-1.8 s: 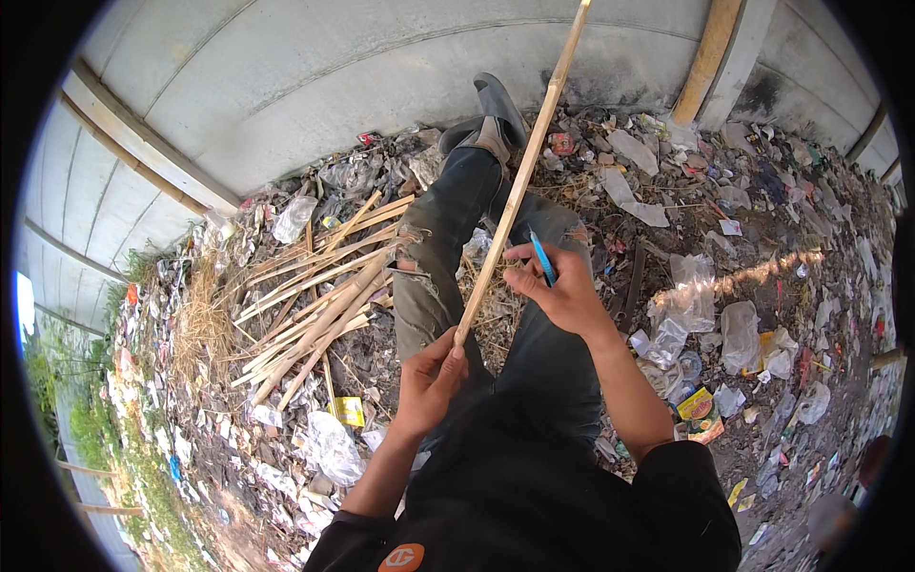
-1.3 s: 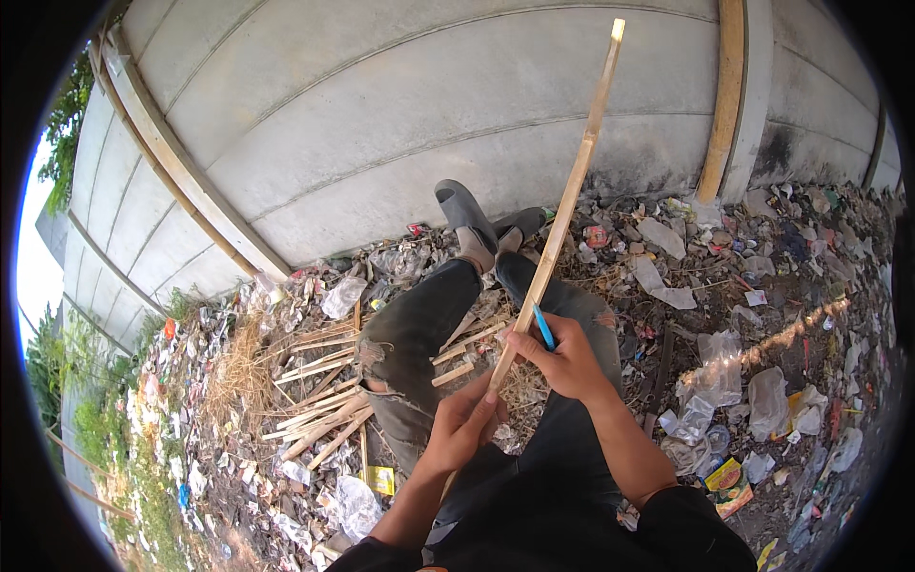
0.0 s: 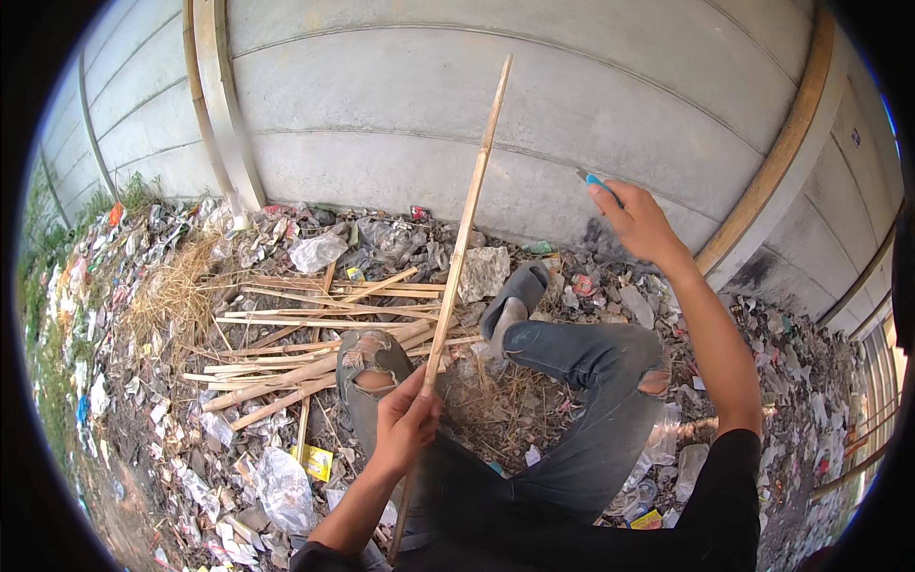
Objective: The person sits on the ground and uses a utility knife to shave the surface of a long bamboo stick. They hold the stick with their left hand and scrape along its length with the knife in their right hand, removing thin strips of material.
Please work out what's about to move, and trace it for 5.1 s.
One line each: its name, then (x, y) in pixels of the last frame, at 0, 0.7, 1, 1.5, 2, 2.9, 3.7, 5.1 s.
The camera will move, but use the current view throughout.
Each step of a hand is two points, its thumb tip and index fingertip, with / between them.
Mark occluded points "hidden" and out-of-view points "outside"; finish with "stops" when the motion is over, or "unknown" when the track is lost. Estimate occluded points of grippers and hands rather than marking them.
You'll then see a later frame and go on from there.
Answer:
long bamboo stick: (448, 303) (536, 260) (511, 263) (534, 277) (527, 291) (518, 294) (540, 288) (521, 299)
blue utility knife: (603, 189) (578, 264) (658, 247) (567, 258) (563, 269) (543, 293) (642, 247) (544, 303)
left hand: (432, 387)/(437, 359) (529, 286)/(535, 285) (498, 292)/(508, 308) (512, 295)/(528, 317) (513, 312)/(517, 321) (508, 314)/(510, 321) (502, 334)/(507, 340) (514, 320)/(510, 319)
right hand: (598, 189)/(613, 214) (563, 264)/(569, 284) (650, 227)/(646, 240) (550, 258)/(546, 269) (557, 267)/(559, 287) (531, 303)/(544, 312) (628, 246)/(629, 274) (541, 302)/(555, 310)

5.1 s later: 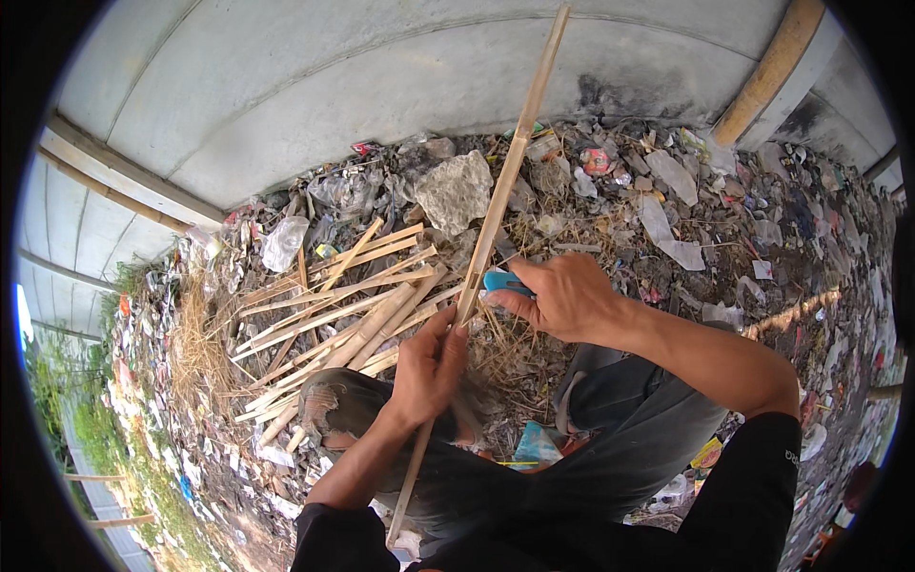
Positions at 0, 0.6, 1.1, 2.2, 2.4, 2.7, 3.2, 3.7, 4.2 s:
long bamboo stick: (472, 283) (485, 290) (487, 302) (520, 287) (519, 290) (544, 288) (483, 286) (468, 279) (533, 283)
blue utility knife: (508, 283) (555, 197) (566, 198) (592, 213) (594, 194) (644, 176) (512, 311) (497, 286) (631, 138)
left hand: (463, 330)/(466, 316) (461, 356)/(471, 345) (455, 353)/(480, 352) (482, 358)/(504, 346) (486, 359)/(507, 343) (491, 372)/(509, 343) (464, 345)/(476, 307) (461, 328)/(468, 289) (473, 386)/(486, 348)
right hand: (498, 291)/(531, 280) (541, 209)/(575, 214) (552, 215)/(576, 205) (551, 203)/(550, 216) (557, 177)/(550, 192) (623, 131)/(608, 146) (498, 320)/(529, 314) (483, 298)/(520, 281) (623, 141)/(636, 167)

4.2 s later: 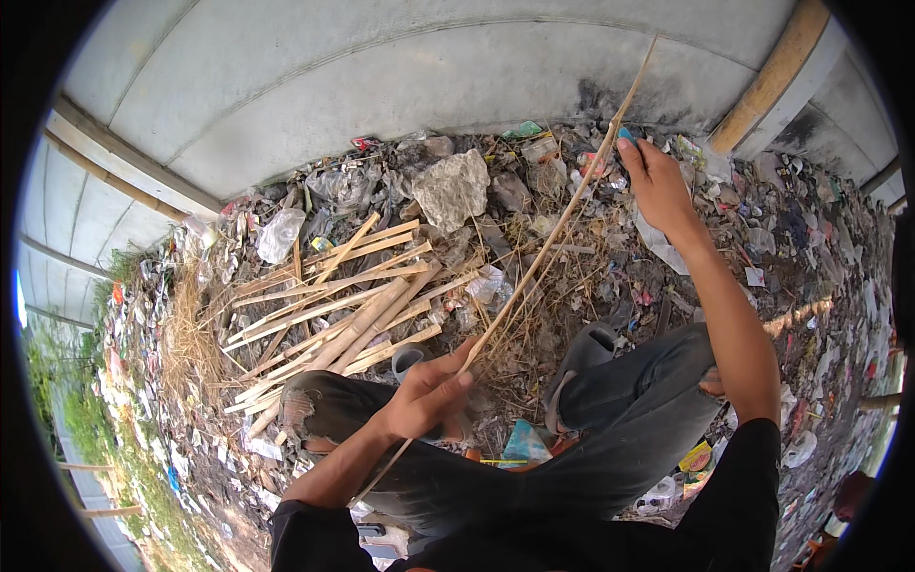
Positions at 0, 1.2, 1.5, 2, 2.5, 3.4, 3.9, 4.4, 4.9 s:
long bamboo stick: (526, 277) (486, 271) (479, 267) (472, 269) (482, 262) (491, 280) (523, 278) (522, 276) (520, 287)
blue utility knife: (626, 139) (550, 232) (495, 302) (658, 150) (504, 270) (555, 202) (617, 147) (651, 141) (604, 186)
left hand: (465, 378)/(478, 341) (459, 356)/(461, 315) (458, 348)/(458, 306) (445, 367)/(450, 323) (459, 348)/(460, 307) (462, 363)/(463, 323) (465, 383)/(466, 344) (466, 382)/(468, 347) (475, 372)/(482, 331)
right hand: (618, 142)/(631, 168) (544, 238)/(568, 257) (485, 314)/(515, 307) (654, 146)/(652, 174) (492, 290)/(520, 285) (538, 208)/(563, 227) (605, 147)/(612, 165) (630, 140)/(636, 161) (574, 178)/(580, 198)

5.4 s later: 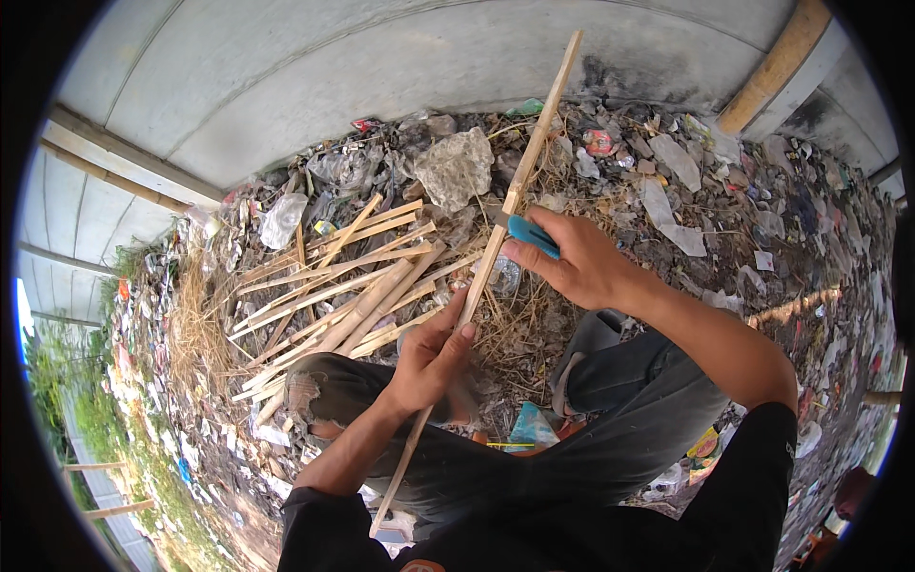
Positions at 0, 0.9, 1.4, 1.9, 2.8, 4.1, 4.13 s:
long bamboo stick: (479, 283) (473, 289) (485, 284) (500, 282) (521, 265) (505, 259) (504, 261)
blue utility knife: (532, 235) (536, 220) (562, 216) (618, 166) (640, 162) (554, 202) (566, 176)
left hand: (470, 333)/(468, 290) (463, 342)/(464, 302) (466, 348)/(467, 307) (476, 353)/(474, 312) (478, 352)/(487, 317) (460, 338)/(479, 319) (460, 338)/(480, 320)
right hand: (507, 253)/(533, 254) (523, 232)/(553, 226) (526, 228)/(534, 197) (579, 149)/(570, 153) (617, 128)/(611, 141) (557, 194)/(578, 231) (571, 168)/(588, 210)

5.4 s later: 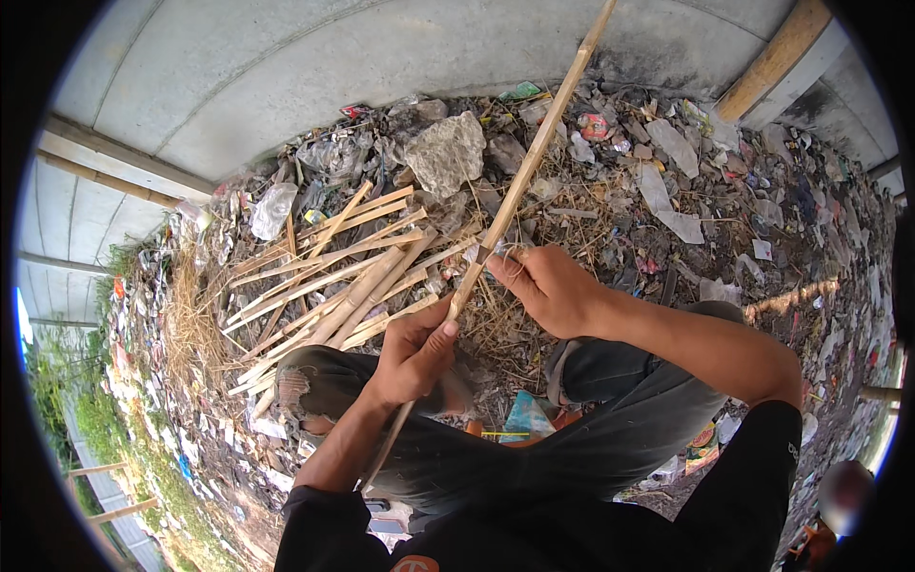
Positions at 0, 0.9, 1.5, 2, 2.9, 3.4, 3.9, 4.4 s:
blue utility knife: (495, 257) (502, 255) (501, 266) (518, 235) (509, 235) (489, 261) (491, 268) (479, 313)
left hand: (454, 324)/(467, 294) (457, 320)/(471, 290) (456, 320)/(470, 290) (462, 319)/(463, 285) (453, 308)/(468, 282) (447, 312)/(463, 281) stops
right hand: (491, 264)/(517, 290) (491, 261)/(520, 289) (491, 272)/(512, 293) (484, 256)/(520, 283) (492, 246)/(518, 257) (476, 271)/(500, 291) (480, 272)/(498, 290) (470, 319)/(497, 325)

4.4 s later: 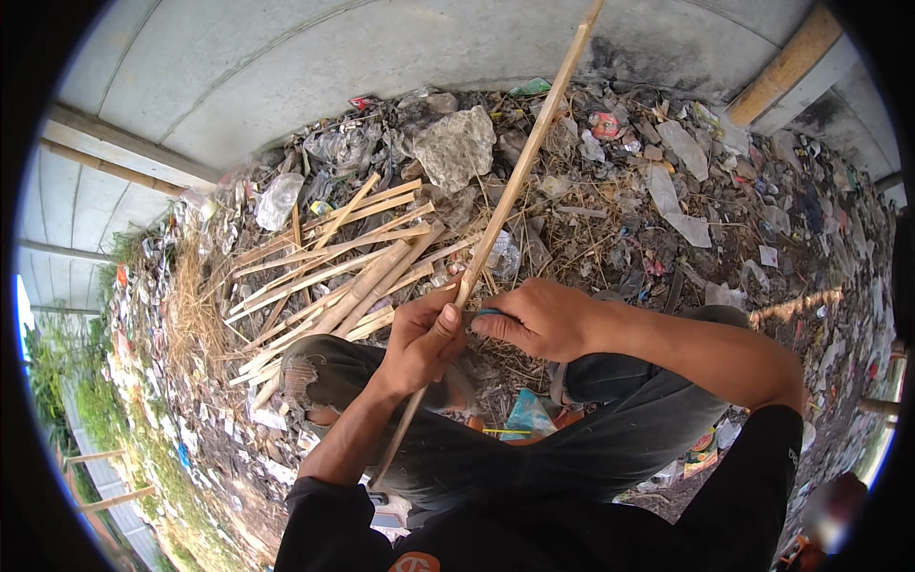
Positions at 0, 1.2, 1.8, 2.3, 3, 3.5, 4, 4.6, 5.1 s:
long bamboo stick: (485, 246) (475, 244) (476, 249) (486, 251) (494, 249) (514, 245) (492, 256) (492, 256) (501, 254)
blue utility knife: (488, 312) (502, 250) (532, 193) (544, 176) (520, 263) (607, 164) (548, 203) (556, 197) (570, 183)
left hand: (453, 305)/(475, 277) (463, 310)/(465, 275) (461, 324)/(465, 290) (463, 328)/(457, 289) (457, 342)/(453, 303) (465, 349)/(459, 306) (470, 331)/(468, 284) (466, 336)/(472, 288) (472, 334)/(485, 299)
right hand: (479, 318)/(505, 324) (490, 271)/(516, 261) (516, 215)/(538, 223) (529, 198)/(551, 209) (514, 258)/(540, 252) (569, 149)/(568, 166) (504, 238)/(533, 236) (511, 221)/(519, 227) (536, 192)/(538, 209)

